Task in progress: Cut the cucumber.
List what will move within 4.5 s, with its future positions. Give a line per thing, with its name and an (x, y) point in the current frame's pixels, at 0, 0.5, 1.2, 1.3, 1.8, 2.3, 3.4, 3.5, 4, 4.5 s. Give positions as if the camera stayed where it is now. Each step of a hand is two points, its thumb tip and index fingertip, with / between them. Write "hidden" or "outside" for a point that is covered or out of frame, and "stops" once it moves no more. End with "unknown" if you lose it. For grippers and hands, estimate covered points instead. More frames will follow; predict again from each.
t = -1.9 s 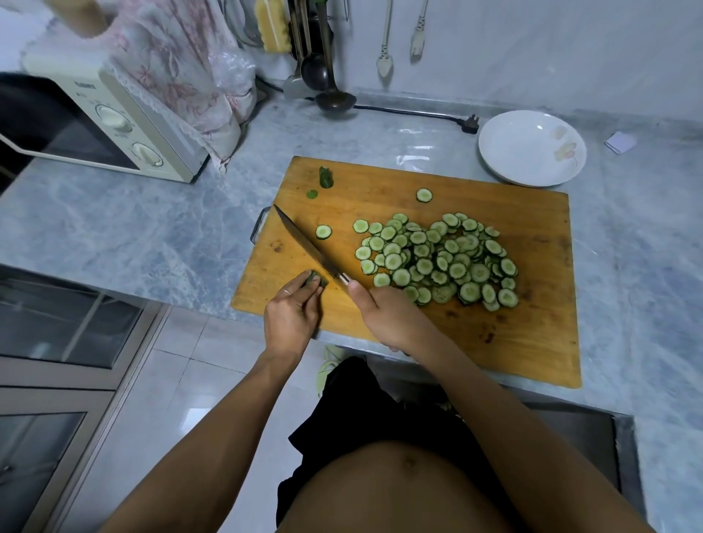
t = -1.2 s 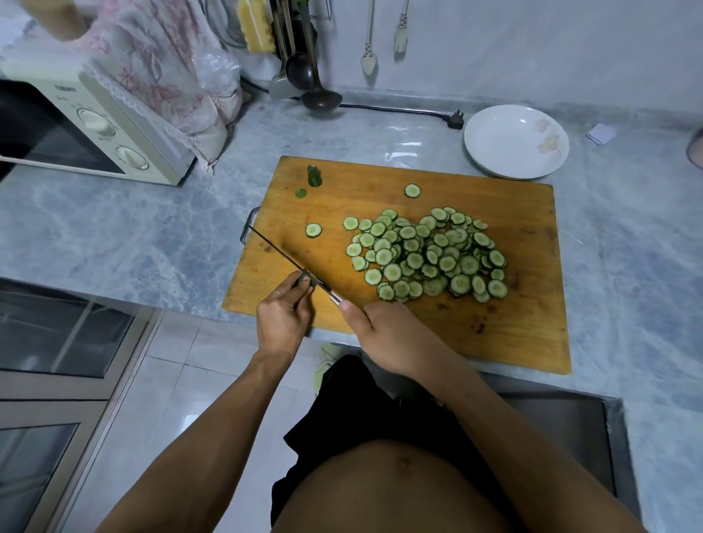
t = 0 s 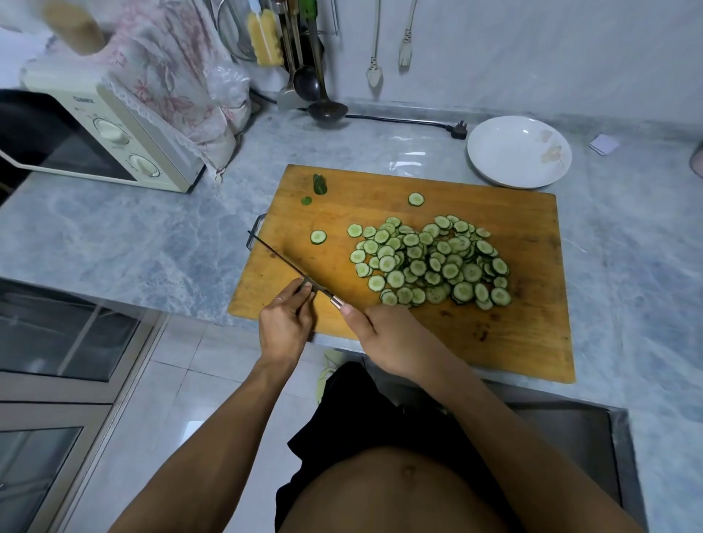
cleaver with striped blade: (305, 277) (299, 273) (314, 265) (306, 272) (303, 278) (301, 262) (307, 272) (308, 270) (305, 263) (310, 269)
right hand: (343, 305)/(377, 337) (327, 297)/(355, 335) (350, 291)/(382, 326) (344, 300)/(377, 333) (337, 302)/(369, 340) (332, 285)/(360, 321) (341, 299)/(374, 335) (340, 295)/(374, 332) (334, 287)/(362, 324) (348, 297)/(380, 329)

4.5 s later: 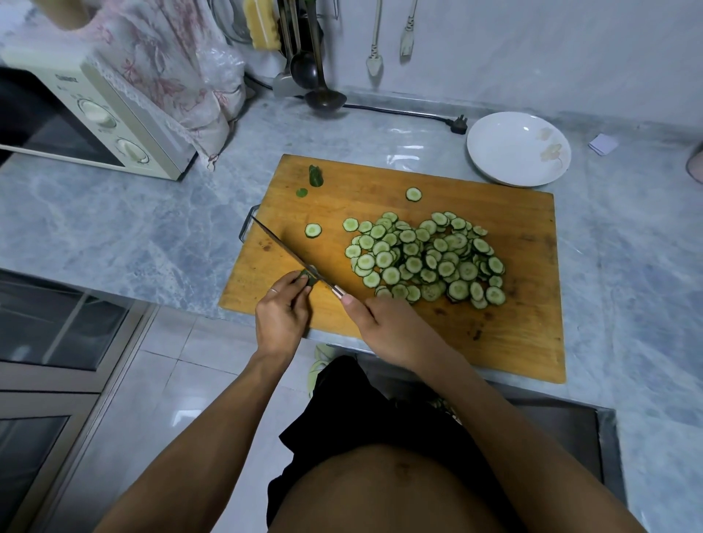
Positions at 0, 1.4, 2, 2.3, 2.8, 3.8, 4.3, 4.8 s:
cleaver with striped blade: (304, 265) (323, 252) (303, 278) (300, 272) (298, 257) (296, 272) (292, 263) (321, 258)
right hand: (343, 294)/(375, 328) (352, 280)/(378, 317) (342, 308)/(375, 340) (333, 300)/(365, 334) (328, 282)/(356, 319) (328, 300)/(359, 336) (321, 287)/(346, 324) (349, 286)/(379, 320)

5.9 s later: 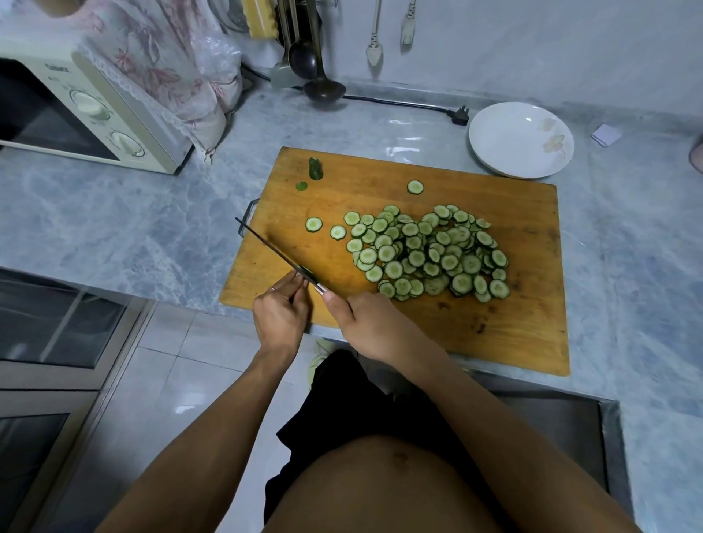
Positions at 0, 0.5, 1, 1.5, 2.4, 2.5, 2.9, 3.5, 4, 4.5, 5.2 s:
cleaver with striped blade: (293, 265) (289, 257) (342, 243) (362, 275) (393, 278) (393, 277) (381, 239) (321, 264) (304, 274) (298, 264) (334, 239)
cucumber end piece: (300, 277) (303, 275) (294, 258) (351, 250) (362, 241) (355, 230) (308, 242) (301, 274) (299, 278) (302, 277) (302, 270)
left hand: (299, 287)/(307, 283) (301, 287)/(303, 278) (296, 256)/(300, 244) (359, 251)/(370, 247) (348, 245)/(379, 245) (346, 233)/(375, 224) (314, 238)/(333, 227) (303, 281)/(298, 273) (298, 285)/(304, 283) (300, 283)/(308, 279) (301, 277)/(300, 265)
right hand: (325, 290)/(355, 330) (323, 282)/(353, 317) (378, 278)/(410, 300) (389, 303)/(418, 300) (411, 311)/(437, 304) (414, 311)/(440, 309) (406, 285)/(438, 317) (361, 297)/(398, 324) (342, 304)/(381, 328) (334, 294)/(366, 325) (375, 271)/(402, 307)

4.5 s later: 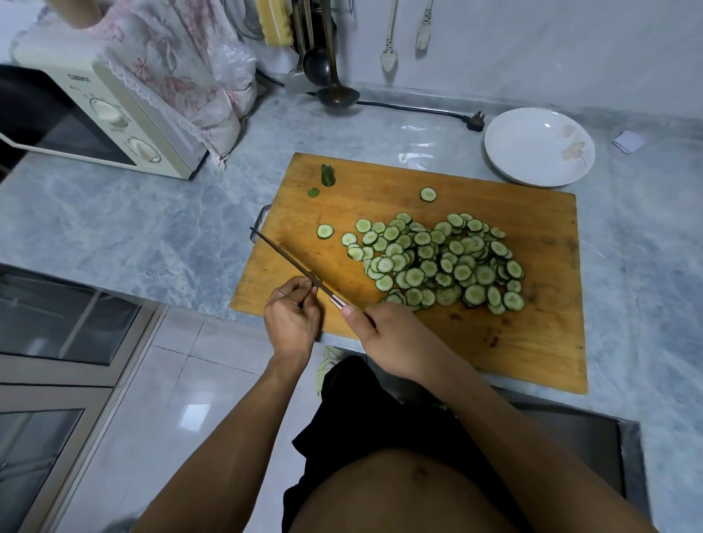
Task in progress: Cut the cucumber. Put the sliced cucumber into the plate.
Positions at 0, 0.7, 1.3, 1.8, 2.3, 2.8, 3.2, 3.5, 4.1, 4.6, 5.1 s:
cleaver with striped blade: (309, 275) (345, 250) (336, 277) (302, 270) (362, 251) (345, 248) (363, 243) (366, 242) (362, 226) (480, 222) (512, 258)
cucumber end piece: (312, 286) (312, 279) (286, 282) (257, 278) (292, 260) (294, 237) (301, 188) (306, 195) stops
bunch of cucumber slices: (449, 264) (449, 264) (449, 264) (449, 264) (449, 264) (449, 264) (449, 264) (449, 264) (449, 264) (435, 259) (442, 262)
left hand: (310, 292)/(318, 288) (311, 286)/(310, 273) (276, 272)/(289, 282) (238, 263)/(260, 283) (276, 244)/(290, 261) (295, 234)/(296, 227) (294, 194)/(302, 187) (300, 213)/(299, 192) (311, 252)/(324, 245) (388, 217)/(367, 204) (432, 219)/(416, 200)
right hand: (344, 305)/(376, 338) (386, 285)/(413, 320) (371, 294)/(378, 337) (333, 289)/(332, 332) (389, 278)/(384, 322) (373, 278)/(375, 324) (390, 269)/(387, 310) (389, 269)/(387, 310) (389, 266)/(396, 316) (491, 265)/(507, 305) (518, 301)/(530, 333)

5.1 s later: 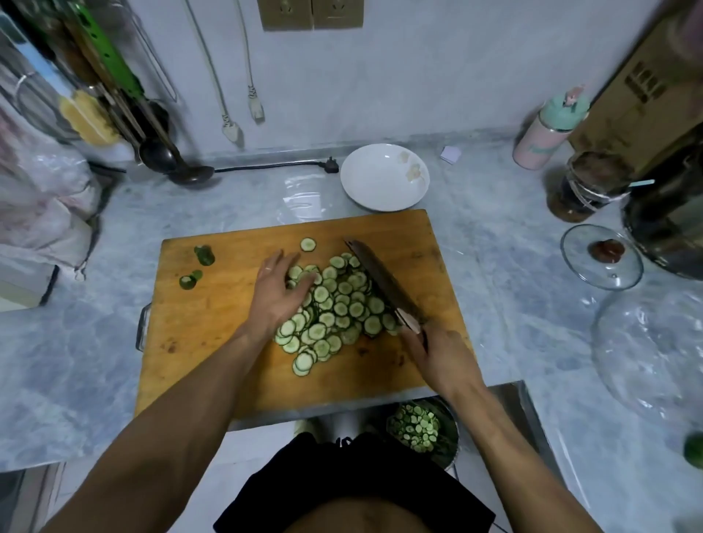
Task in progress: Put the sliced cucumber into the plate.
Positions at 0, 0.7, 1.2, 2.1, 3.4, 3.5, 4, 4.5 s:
cleaver with striped blade: (388, 289) (388, 302) (433, 304) (381, 282) (377, 278) (379, 278) (387, 267) (411, 199)
bunch of cucumber slices: (339, 302) (340, 304) (347, 301) (350, 294) (350, 291) (351, 290) (360, 279) (388, 207)
left hand: (314, 272)/(298, 255) (306, 277)/(293, 267) (325, 293)/(303, 276) (381, 286)/(356, 254) (379, 289)/(361, 264) (376, 285)/(362, 263) (382, 274)/(371, 253) (406, 206)/(399, 187)
right hand: (402, 326)/(422, 347) (403, 349)/(416, 375) (462, 334)/(439, 362) (405, 309)/(406, 343) (396, 310)/(400, 341) (397, 309)/(402, 339) (403, 300)/(404, 330) (423, 229)/(416, 256)

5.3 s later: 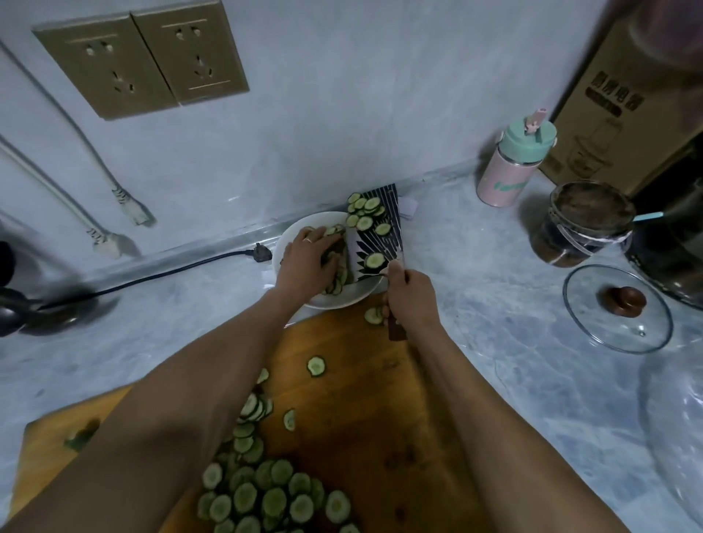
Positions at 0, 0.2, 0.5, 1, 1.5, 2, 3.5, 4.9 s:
cleaver with striped blade: (377, 238) (373, 240) (374, 249) (377, 242) (380, 241) (379, 266) (425, 400) (289, 413)
bunch of cucumber slices: (335, 262) (332, 256) (325, 256) (321, 252) (327, 254) (319, 260) stops
left hand: (334, 256)/(336, 238) (334, 250)/(335, 231) (360, 245)/(364, 221) (341, 273)/(361, 238) (315, 278)/(322, 257) (290, 273)/(294, 283) (346, 424)/(351, 408) (253, 397)/(243, 374)
right hand: (396, 258)/(384, 290) (394, 263)/(387, 297) (394, 271)/(393, 302) (398, 260)/(397, 289) (403, 259)/(398, 288) (407, 285)/(406, 319) (472, 446)/(472, 486) (333, 448)/(352, 480)

